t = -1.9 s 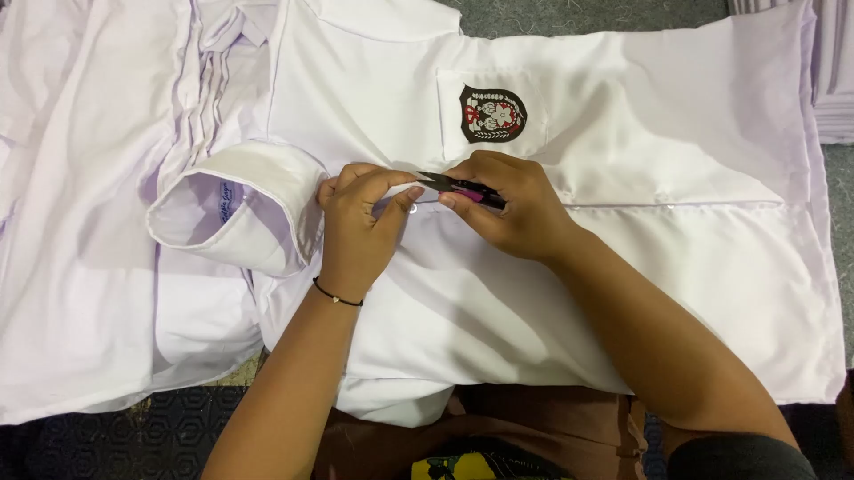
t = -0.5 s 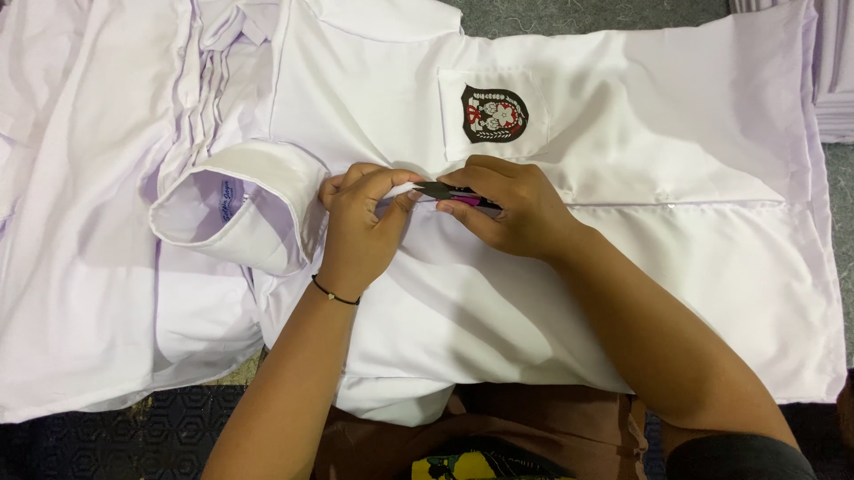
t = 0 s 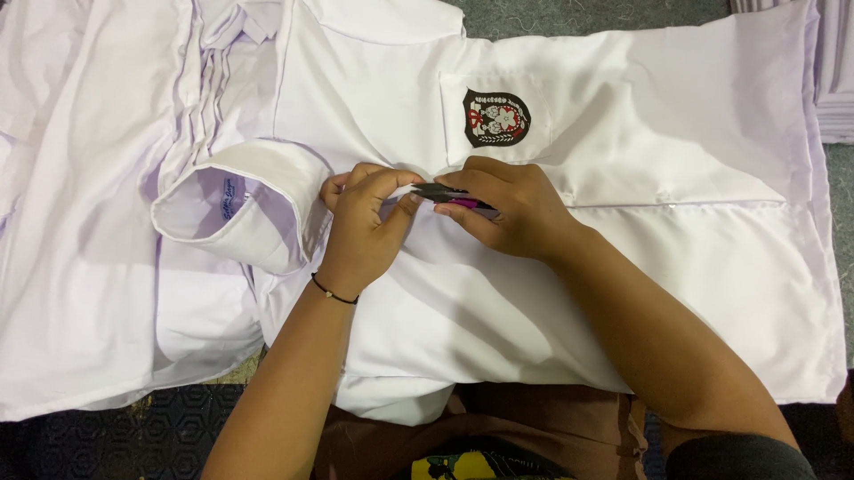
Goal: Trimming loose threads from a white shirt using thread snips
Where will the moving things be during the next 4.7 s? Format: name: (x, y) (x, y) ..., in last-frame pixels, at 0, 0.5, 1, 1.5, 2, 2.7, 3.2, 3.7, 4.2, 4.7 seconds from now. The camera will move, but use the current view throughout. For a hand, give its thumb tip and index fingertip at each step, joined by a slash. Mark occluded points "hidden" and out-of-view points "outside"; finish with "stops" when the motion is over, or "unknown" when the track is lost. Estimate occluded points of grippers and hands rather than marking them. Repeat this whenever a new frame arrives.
pink and black thread snips: (455, 199) (457, 195) (455, 198) (455, 198) (453, 200) (466, 172) (469, 181) stops
right hand: (443, 205)/(442, 185) (444, 205)/(445, 178) (444, 205)/(442, 182) (444, 205)/(443, 182) (442, 205)/(440, 183) (449, 178)/(453, 152) (450, 188)/(448, 181) (454, 184)/(457, 188) stops

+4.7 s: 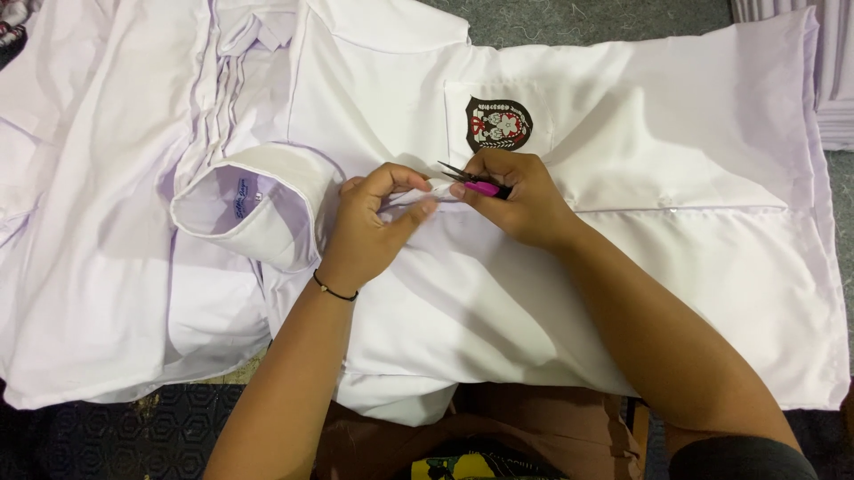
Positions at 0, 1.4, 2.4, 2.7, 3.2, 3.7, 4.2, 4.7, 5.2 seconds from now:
pink and black thread snips: (475, 183) (469, 197) (472, 195) (473, 196) (479, 191) (479, 202) stops
right hand: (461, 187)/(465, 188) (456, 204)/(461, 186) (462, 202)/(467, 182) (462, 203)/(467, 183) (467, 201)/(471, 179) (467, 211)/(464, 187) stops

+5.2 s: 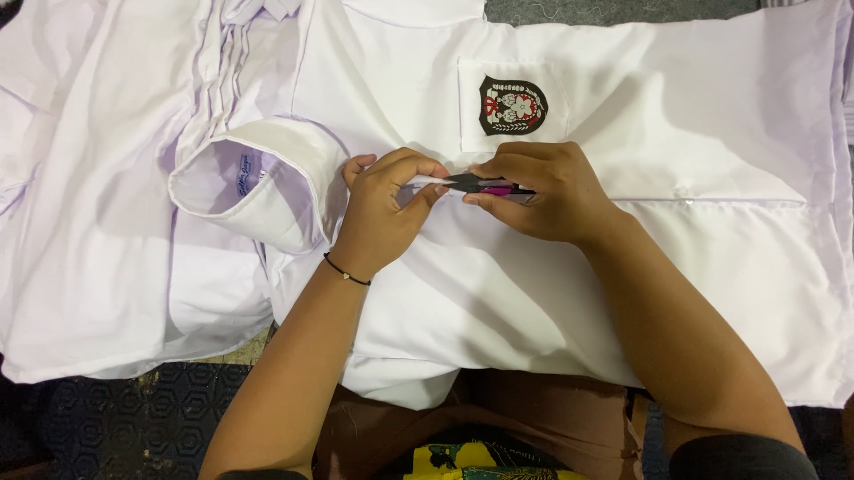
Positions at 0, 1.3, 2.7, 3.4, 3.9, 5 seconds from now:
pink and black thread snips: (488, 187) (481, 189) (497, 125) (498, 125) (496, 129) (479, 183)
left hand: (444, 185)/(446, 180) (445, 186)/(447, 179) (412, 161)/(410, 127) (444, 184)/(434, 175) (435, 189)/(434, 162) (434, 178)/(427, 169)
right hand: (476, 191)/(475, 174) (468, 192)/(469, 177) (512, 125)/(502, 142) (514, 123)/(504, 143) (513, 127)/(500, 142) (468, 192)/(473, 168)

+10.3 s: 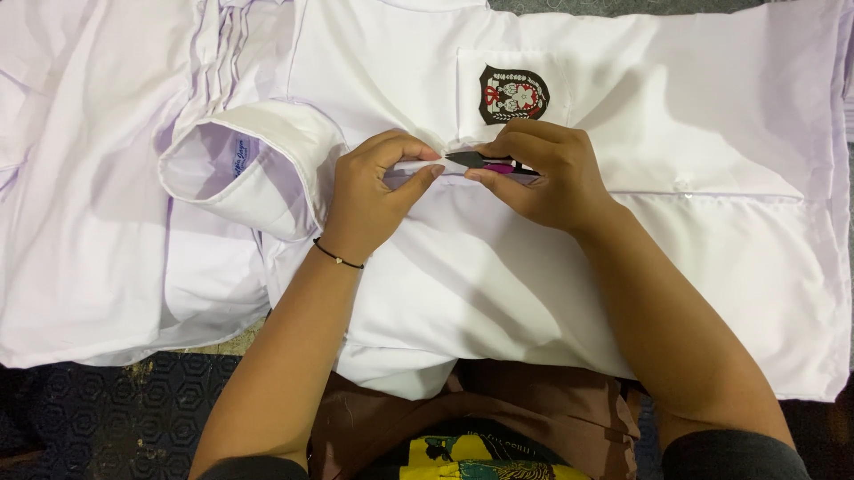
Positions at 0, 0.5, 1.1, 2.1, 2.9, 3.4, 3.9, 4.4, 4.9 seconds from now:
pink and black thread snips: (490, 164) (486, 168) (486, 167) (483, 177) (516, 150) (520, 142) (549, 137) (579, 105) (564, 120)
white shirt with pocket crest: (550, 197) (550, 196) (550, 197) (550, 196) (553, 197) (557, 199) (561, 199) (566, 189) (557, 183)
left hand: (440, 163)/(434, 158) (440, 165)/(435, 160) (440, 164)/(435, 159) (442, 160)/(439, 151) (401, 129)/(418, 164) (442, 167)/(453, 160) (460, 171)/(459, 150) (535, 146)/(533, 125) (511, 147)/(517, 133)
right hand: (479, 167)/(481, 153) (475, 171)/(480, 156) (474, 172)/(478, 156) (470, 184)/(474, 162) (480, 173)/(495, 149) (513, 154)/(505, 145) (543, 158)/(538, 156) (565, 113)/(560, 110) (547, 122)/(544, 112)

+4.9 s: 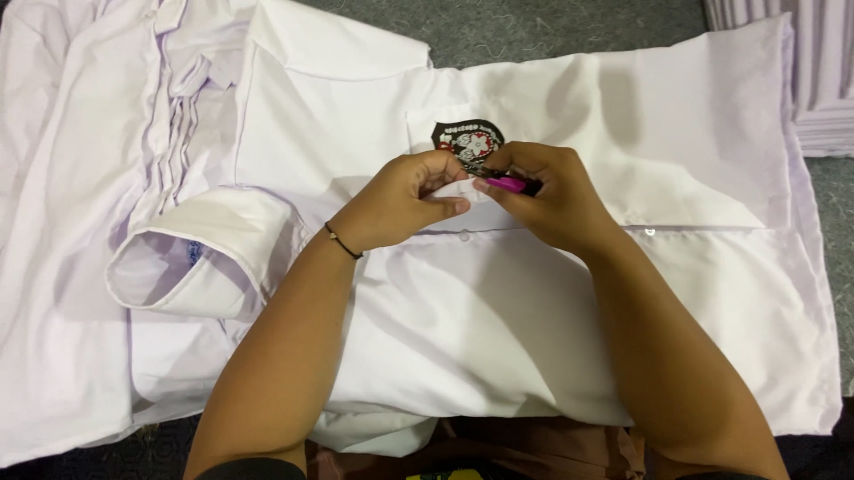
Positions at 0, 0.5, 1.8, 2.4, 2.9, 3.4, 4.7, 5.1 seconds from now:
pink and black thread snips: (503, 181) (534, 129) (512, 221) (511, 220) (511, 213) (509, 218) stops
white shirt with pocket crest: (507, 240) (496, 242) (474, 228) stops
left hand: (461, 206)/(465, 192) (467, 200)/(459, 188) (462, 190)/(464, 199) stops
right hand: (487, 184)/(483, 175) (517, 132)/(514, 157) (503, 222)/(529, 244) (501, 222)/(508, 241) (500, 217)/(497, 245) (498, 220)/(503, 233) (499, 218)/(516, 235) (499, 217)/(515, 234)

